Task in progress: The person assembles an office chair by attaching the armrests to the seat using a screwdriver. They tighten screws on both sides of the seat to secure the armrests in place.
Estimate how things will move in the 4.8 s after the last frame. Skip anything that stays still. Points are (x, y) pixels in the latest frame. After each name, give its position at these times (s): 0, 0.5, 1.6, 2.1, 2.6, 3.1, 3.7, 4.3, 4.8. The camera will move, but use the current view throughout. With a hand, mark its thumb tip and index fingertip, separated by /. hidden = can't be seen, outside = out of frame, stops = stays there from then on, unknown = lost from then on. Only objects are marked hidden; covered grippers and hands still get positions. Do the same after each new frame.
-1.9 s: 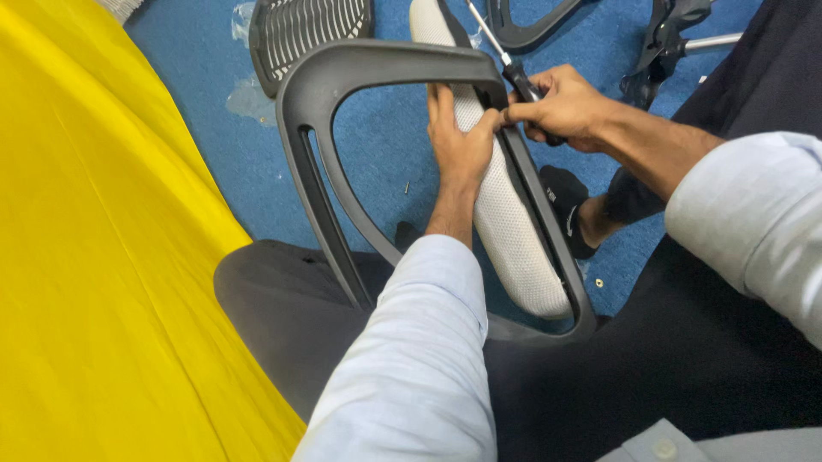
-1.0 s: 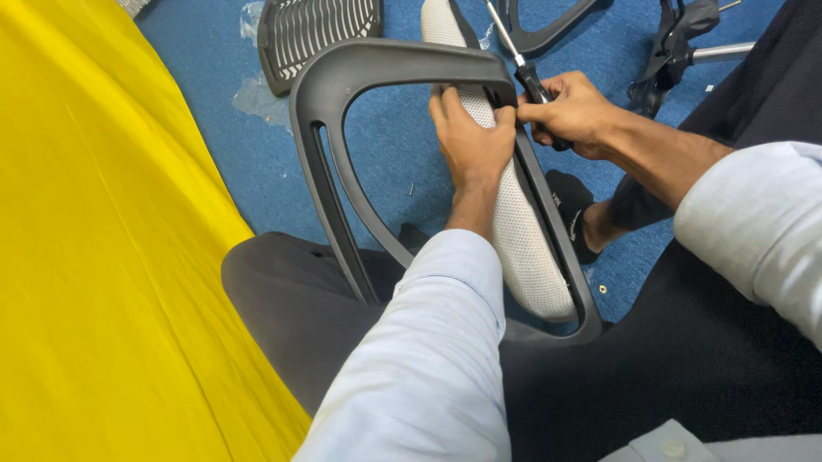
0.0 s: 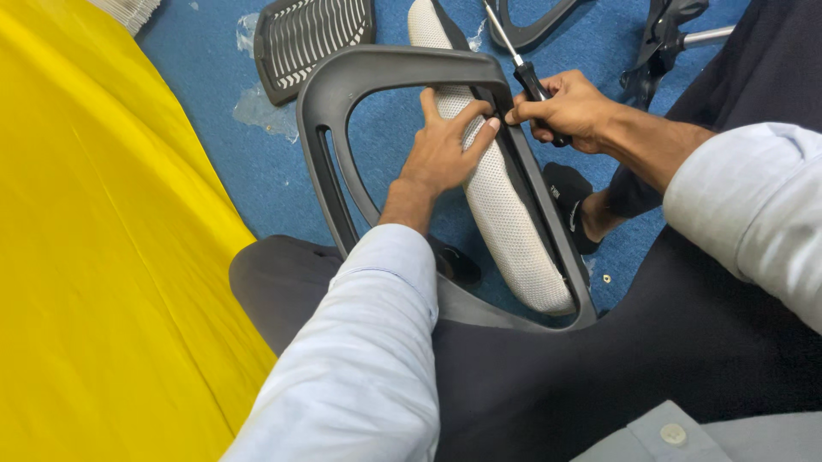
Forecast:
black-handled screwdriver: (524, 72) (518, 76) (511, 83) (506, 75) (518, 71) (517, 74) (519, 74) (514, 78) (516, 82)
white mesh seat cushion with black underside: (500, 187) (504, 184) (509, 181) (510, 186) (515, 186) (516, 179) (506, 178) stops
left hand: (493, 129)/(488, 112) (490, 128)/(487, 107) (503, 122)/(459, 88) (501, 132)/(475, 105) (489, 121)/(471, 113) (483, 120)/(462, 118) (485, 114)/(445, 98) (490, 115)/(461, 104) (497, 116)/(430, 109)
right hand: (511, 117)/(517, 115) (506, 121)/(512, 116) (505, 121)/(507, 123) (485, 111)/(508, 124) (498, 118)/(515, 120) stops

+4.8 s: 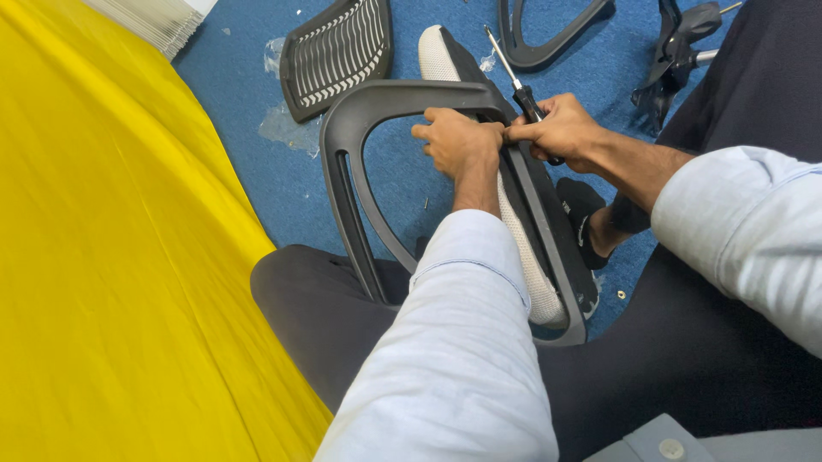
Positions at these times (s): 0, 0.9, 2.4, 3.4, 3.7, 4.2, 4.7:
black-handled screwdriver: (521, 94) (516, 89) (517, 82) (527, 89) (526, 91) (513, 86) (535, 80)
black plastic loop armrest: (394, 99) (384, 95) (373, 74) (389, 64) (387, 64) (376, 63) (377, 68)
left hand: (503, 128)/(437, 122) (490, 133)/(443, 115) (492, 126)/(455, 91) (521, 71)/(476, 82) (523, 102)/(448, 83) (517, 119)/(431, 92) (511, 126)/(428, 91)
right hand: (507, 134)/(520, 133) (504, 134)/(513, 130) (503, 126)/(509, 128) (512, 124)/(512, 125) (523, 127)/(515, 123) (517, 123)/(503, 116) (534, 101)/(544, 93)

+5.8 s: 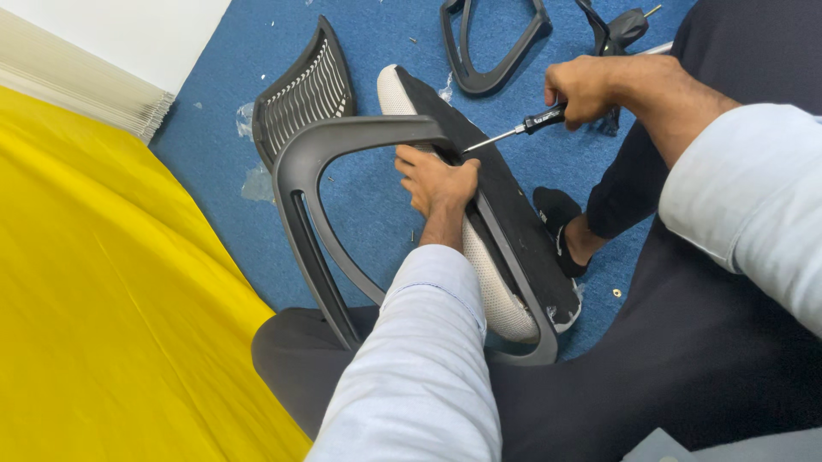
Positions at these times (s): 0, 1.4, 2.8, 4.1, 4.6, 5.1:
black-handled screwdriver: (529, 124) (516, 113) (516, 111) (514, 107) (520, 111) (528, 125)
black plastic loop armrest: (347, 135) (348, 143) (349, 145) (337, 149) stops
right hand: (571, 129)/(554, 97) (554, 60)/(562, 87) (544, 62)/(552, 74) (553, 50)/(548, 69) (558, 58)/(571, 80) (558, 91)/(579, 107)

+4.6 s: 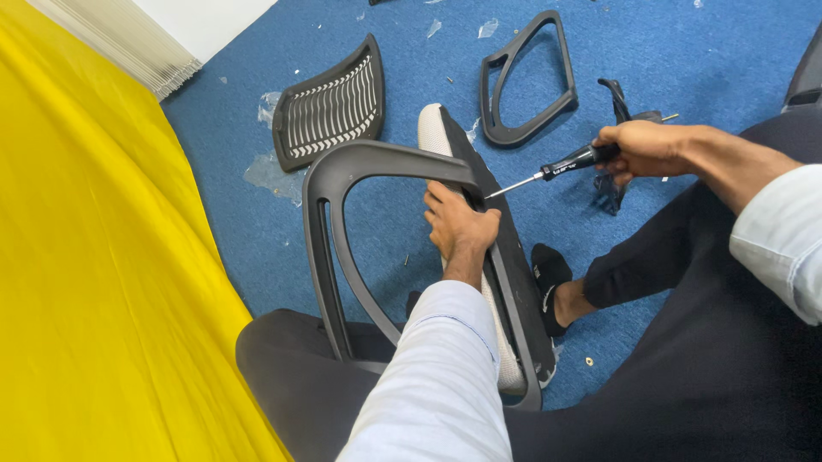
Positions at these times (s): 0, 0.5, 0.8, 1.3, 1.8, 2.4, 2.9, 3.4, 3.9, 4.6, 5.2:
black plastic loop armrest: (372, 159) (376, 160) (377, 163) (378, 165) (381, 157) (383, 158) (377, 157) (380, 155) (378, 156) (386, 155) (389, 157)
left hand: (497, 215)/(429, 184) (497, 215)/(429, 185) (500, 218)/(435, 190) (499, 219)/(441, 194) (496, 209)/(434, 175) (505, 216)/(443, 175) (503, 218)/(433, 177) (502, 215)/(430, 177) (488, 172)/(425, 178) (489, 183)/(427, 175) (494, 215)/(435, 186)
right hand: (594, 136)/(600, 159) (585, 165)/(600, 184) (586, 150)/(593, 178) (588, 142)/(591, 164) (592, 132)/(596, 141) (591, 139)/(591, 162) (582, 133)/(584, 156) (590, 139)/(595, 163) (581, 136)/(571, 145) (585, 160)/(574, 161) (573, 149)/(568, 177)

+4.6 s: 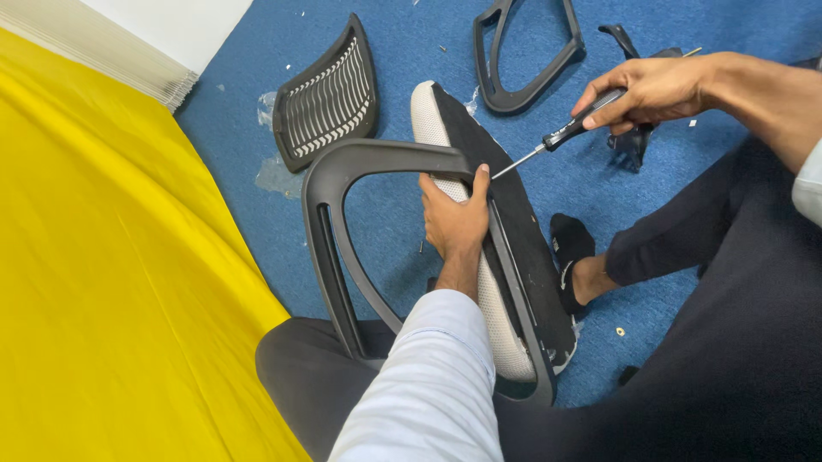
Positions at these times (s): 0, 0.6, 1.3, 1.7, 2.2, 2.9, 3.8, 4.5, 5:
black-handled screwdriver: (551, 141) (556, 153) (551, 158) (547, 161) (549, 157) (546, 156) (536, 154) stops
black plastic loop armrest: (372, 157) (376, 158) (371, 163) (367, 160) (365, 162) (368, 168) (362, 172) stops
left hand: (486, 169)/(420, 169) (497, 201)/(431, 180) (494, 198)/(427, 185) (490, 197)/(427, 183) (491, 197)/(424, 182) (489, 201)/(423, 189) (480, 204)/(404, 189) (480, 206)/(418, 195) (484, 206)/(410, 182)
right hand: (590, 124)/(578, 125) (574, 115)/(572, 146) (570, 135)/(576, 160) (582, 152)/(565, 149) (580, 143)/(574, 142) (584, 128)/(569, 130) (570, 134)/(559, 136) stops

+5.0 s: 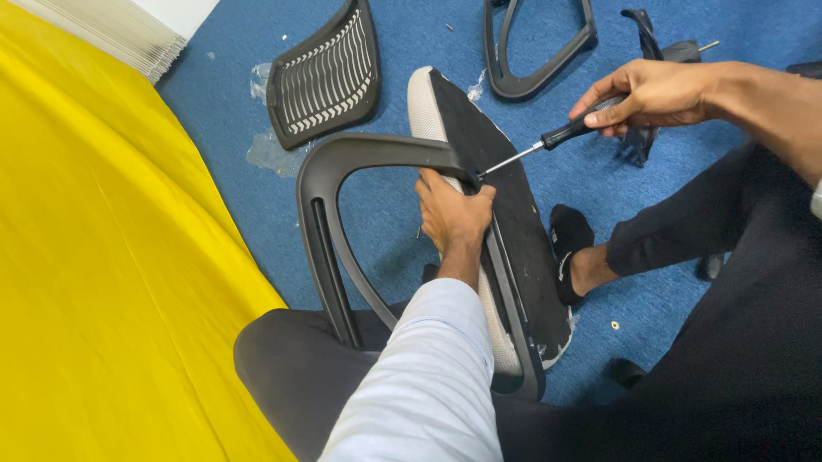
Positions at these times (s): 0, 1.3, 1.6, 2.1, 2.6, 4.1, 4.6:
black-handled screwdriver: (550, 140) (552, 145) (549, 136) (552, 146) (550, 140) (496, 145) (516, 144)
left hand: (492, 190)/(417, 162) (486, 178)/(420, 167) (483, 175)/(416, 164) (485, 180)/(413, 163) (486, 188)/(427, 168) (494, 196)/(425, 159) (506, 191)/(440, 149)
right hand: (591, 122)/(576, 121) (585, 109)/(590, 138) (606, 43)/(619, 61) (592, 153)/(593, 136) (579, 146)/(586, 138) (482, 174)/(485, 176) (496, 170)/(502, 175)

